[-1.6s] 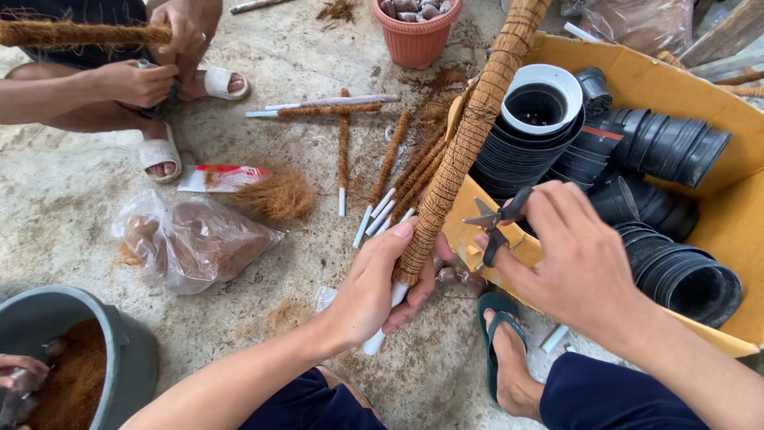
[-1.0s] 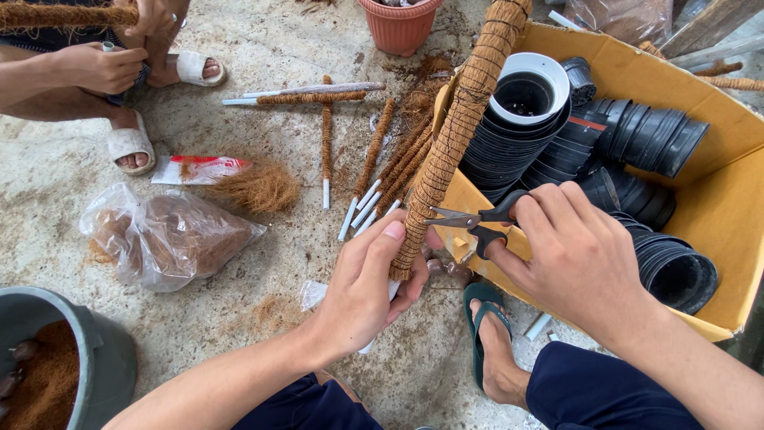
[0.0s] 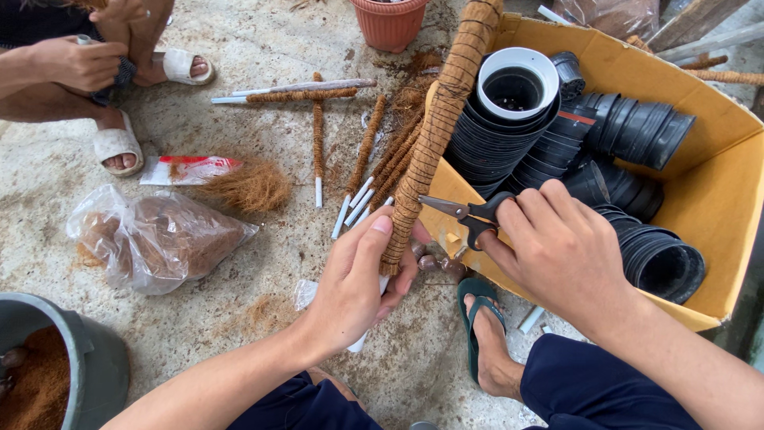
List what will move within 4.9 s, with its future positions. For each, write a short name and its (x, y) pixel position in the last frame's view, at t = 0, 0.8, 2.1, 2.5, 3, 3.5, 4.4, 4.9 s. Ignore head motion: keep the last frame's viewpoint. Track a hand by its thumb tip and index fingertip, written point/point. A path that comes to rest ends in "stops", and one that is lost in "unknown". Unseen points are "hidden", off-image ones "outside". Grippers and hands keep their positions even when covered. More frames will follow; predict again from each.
coir-wrapped plant pole: (427, 153) (378, 114) (428, 134) (516, 186) (532, 201) (500, 277) (452, 273) (443, 279)
black-handled scissors: (464, 213) (431, 208) (689, 119) (687, 104) (739, 96) (571, 156) (539, 204) (524, 197)
left hand: (381, 219)/(422, 240) (335, 216)/(371, 230) (361, 232)/(378, 250) (402, 247)/(406, 259) (432, 268)/(431, 274) (497, 248)/(509, 233) (470, 249)/(485, 249) (464, 247)/(476, 250)
right hand: (489, 234)/(511, 223) (458, 230)/(488, 203) (679, 116)/(661, 142) (659, 112)/(617, 162) (681, 114)/(638, 134) (533, 194)/(510, 210) (560, 198)/(580, 190) (560, 197)/(579, 190)

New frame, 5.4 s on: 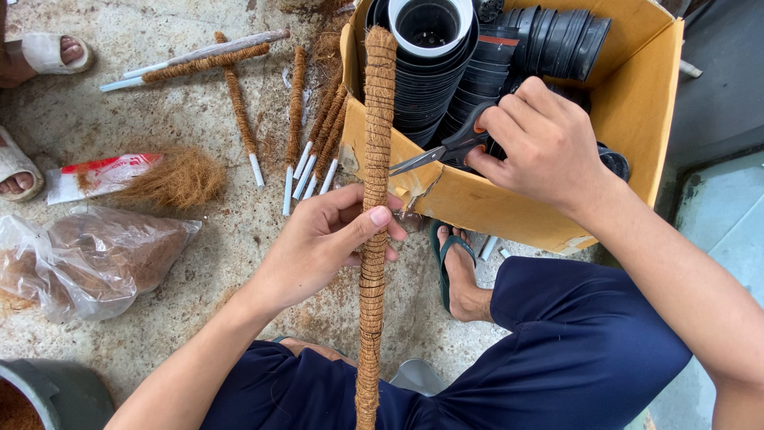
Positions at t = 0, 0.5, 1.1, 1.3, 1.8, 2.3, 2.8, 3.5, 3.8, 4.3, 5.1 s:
coir-wrapped plant pole: (374, 245) (374, 245) (370, 240) (372, 240) (373, 243) (374, 241) (380, 245) (347, 214) (347, 236) stops
black-handled scissors: (442, 152) (443, 151) (438, 148) (439, 147) (435, 150) (449, 147) (415, 182) (403, 165) stops
left hand: (385, 210)/(402, 207) (384, 211)/(401, 208) (380, 208)/(397, 203) (381, 208)/(398, 204) (385, 210)/(399, 209) (388, 210)/(403, 209) (405, 224)/(380, 227) (372, 212)/(363, 205) (368, 208)/(356, 205) (366, 203)/(356, 204) (368, 203)/(359, 211)
right hand: (479, 138)/(497, 131) (478, 138)/(497, 131) (477, 135)/(497, 131) (475, 131)/(499, 129) (470, 134)/(497, 130) (472, 143)/(495, 139) (404, 179)/(413, 164) (432, 182)/(449, 159) (430, 187)/(450, 164) (427, 187)/(450, 173) (429, 183)/(449, 165)

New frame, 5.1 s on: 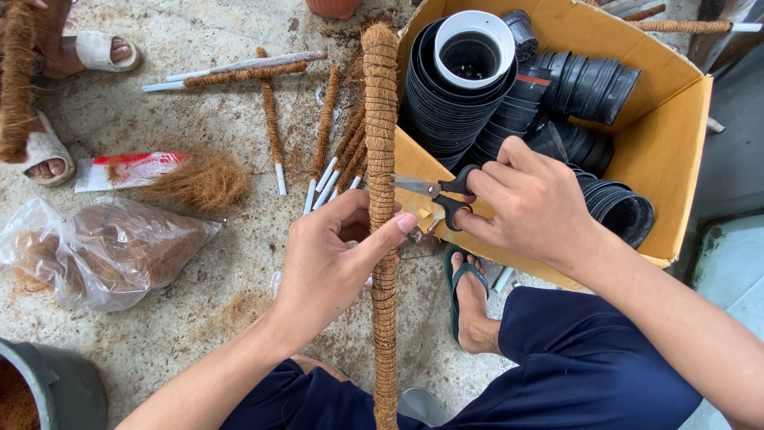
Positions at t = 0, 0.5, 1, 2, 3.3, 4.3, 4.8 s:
coir-wrapped plant pole: (383, 245) (382, 248) (383, 253) (441, 250) (405, 210) (448, 188) (488, 159)
black-handled scissors: (436, 189) (438, 183) (437, 186) (465, 155) (465, 155) (505, 111) (577, 82)
left hand: (407, 222)/(396, 228) (407, 221)/(400, 223) (409, 225)/(382, 245) (460, 239)/(444, 228) (419, 207)/(401, 215) (413, 203)/(434, 214) (432, 240)/(441, 248)
right hand: (461, 210)/(483, 195) (465, 197)/(493, 193) (465, 207)/(487, 192) (439, 205)/(448, 194) (463, 182)/(479, 173) (465, 152)/(446, 164) (548, 93)/(513, 111)

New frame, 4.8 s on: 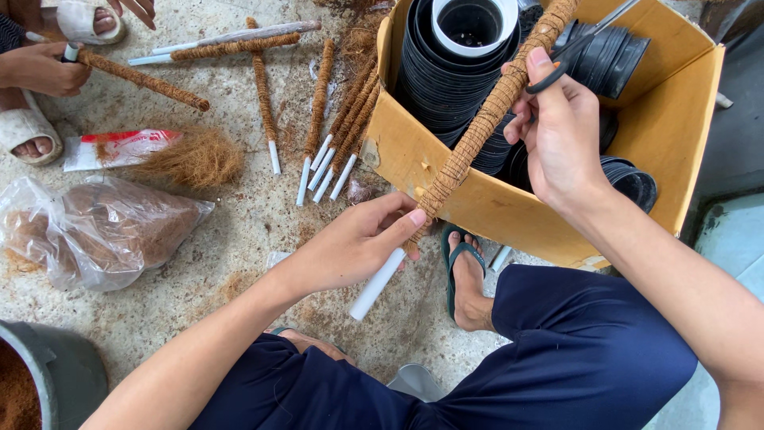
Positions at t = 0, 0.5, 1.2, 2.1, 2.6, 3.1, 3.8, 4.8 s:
coir-wrapped plant pole: (480, 129) (443, 90) (408, 78) (389, 75) (386, 68) (406, 80) stops
black-handled scissors: (573, 45) (545, 55) (442, 117) (431, 126) (439, 113) (447, 113) stops
left hand: (422, 213)/(433, 222) (390, 175)/(400, 202) (387, 177)/(377, 171) (381, 169)/(365, 162) (377, 162)/(364, 158) (379, 170)/(386, 192) (380, 174)/(381, 195) (376, 170)/(391, 185)
right hand: (542, 57)/(507, 79) (491, 96)/(489, 99) (459, 141)/(480, 137) (442, 156)/(469, 155) (441, 146)/(475, 154) (437, 149)/(472, 145) (443, 140)/(483, 148) (447, 139)/(479, 150)

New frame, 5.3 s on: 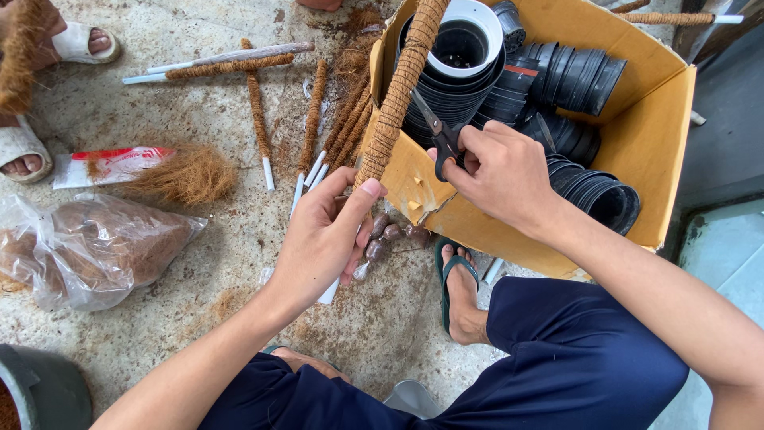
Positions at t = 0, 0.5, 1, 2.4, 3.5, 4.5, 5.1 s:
coir-wrapped plant pole: (398, 99) (394, 101) (389, 101) (388, 101) (405, 99) (434, 107) (438, 110)
black-handled scissors: (439, 129) (437, 131) (434, 131) (437, 126) (432, 134) (421, 158) (419, 159)
left hand: (372, 185)/(383, 202) (371, 184)/(381, 203) (370, 184)/(374, 204) (369, 184)/(371, 204) (367, 191)/(371, 185) (377, 204)/(374, 201) (381, 206)/(380, 199)
right hand: (439, 157)/(467, 161) (440, 157)/(468, 162) (440, 156)/(468, 164) (454, 151)/(478, 158) (444, 166)/(466, 165) (439, 180)/(462, 177) (434, 180)/(455, 178)

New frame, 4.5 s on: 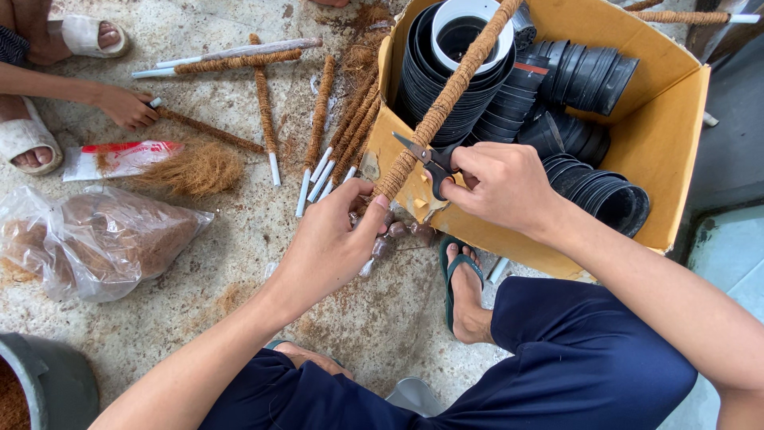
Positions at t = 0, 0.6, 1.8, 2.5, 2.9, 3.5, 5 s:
coir-wrapped plant pole: (442, 107) (445, 110) (449, 110) (414, 96) (406, 91) (402, 94) (396, 87)
left hand: (383, 201)/(379, 198) (386, 203)/(386, 197) (388, 204)/(387, 198) (374, 183)/(375, 174) (370, 180)/(372, 173) (370, 180)/(369, 172) (370, 186)/(353, 158)

